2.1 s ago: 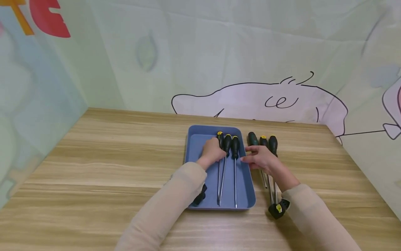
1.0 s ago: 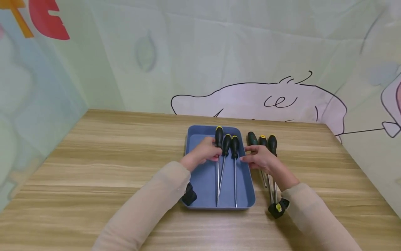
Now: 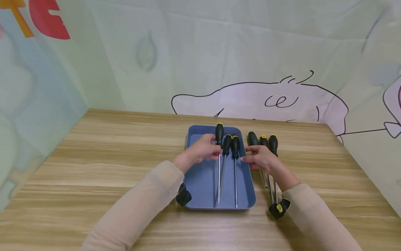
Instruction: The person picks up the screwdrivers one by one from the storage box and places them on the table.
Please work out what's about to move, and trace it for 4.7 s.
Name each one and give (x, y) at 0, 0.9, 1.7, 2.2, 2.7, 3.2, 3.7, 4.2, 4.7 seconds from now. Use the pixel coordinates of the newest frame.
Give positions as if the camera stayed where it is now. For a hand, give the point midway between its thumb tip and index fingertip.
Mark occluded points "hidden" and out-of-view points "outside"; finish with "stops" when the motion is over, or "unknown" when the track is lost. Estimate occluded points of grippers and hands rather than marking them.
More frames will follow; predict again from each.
black and yellow flathead screwdriver: (219, 161) (214, 162) (204, 162) (199, 162) (194, 161) (188, 161) (180, 161) (177, 161) (173, 162)
left hand: (213, 145) (209, 145) (199, 143) (194, 142) (190, 142) (185, 144) (177, 144) (173, 145) (170, 144)

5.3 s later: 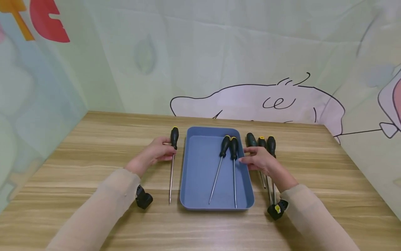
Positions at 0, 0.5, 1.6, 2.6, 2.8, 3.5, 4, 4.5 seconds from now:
left hand: (168, 147) (168, 147) (167, 147) (165, 146) (164, 144) (172, 140) (179, 139) (185, 139)

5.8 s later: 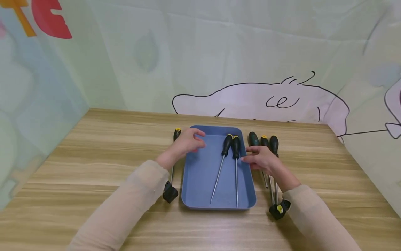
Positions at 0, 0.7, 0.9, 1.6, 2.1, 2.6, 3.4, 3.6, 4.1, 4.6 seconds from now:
left hand: (198, 140) (204, 141) (205, 140) (213, 141) (215, 143) (216, 147) (217, 154) (216, 153) (214, 151) (212, 147)

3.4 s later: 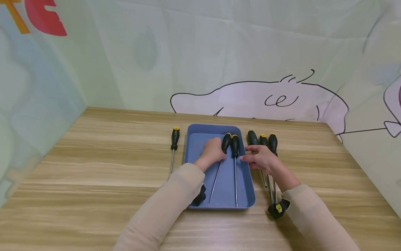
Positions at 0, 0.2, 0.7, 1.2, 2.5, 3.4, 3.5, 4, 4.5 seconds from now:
black and yellow flathead screwdriver: (219, 166) (218, 165) (216, 165) (215, 162) (212, 157) (205, 157) (205, 157) (202, 157) (198, 155)
left hand: (216, 154) (214, 153) (213, 151) (210, 146) (206, 140) (202, 140) (202, 140) (199, 139) (195, 138)

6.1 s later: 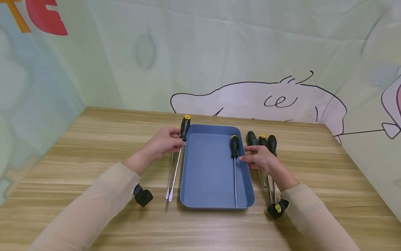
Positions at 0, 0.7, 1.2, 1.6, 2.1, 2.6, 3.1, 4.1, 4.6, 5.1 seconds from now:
black and yellow flathead screwdriver: (179, 155) (166, 155) (162, 156) (161, 156) (161, 158) (162, 159) stops
left hand: (176, 138) (164, 137) (160, 138) (158, 137) (157, 140) (159, 142) (160, 144) (157, 144) (154, 141) (155, 137)

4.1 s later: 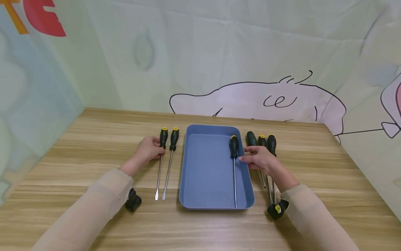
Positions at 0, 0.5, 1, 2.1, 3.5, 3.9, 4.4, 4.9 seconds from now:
left hand: (156, 145) (153, 142) (154, 138) (164, 132) (178, 133) (182, 134) (186, 135) (190, 136)

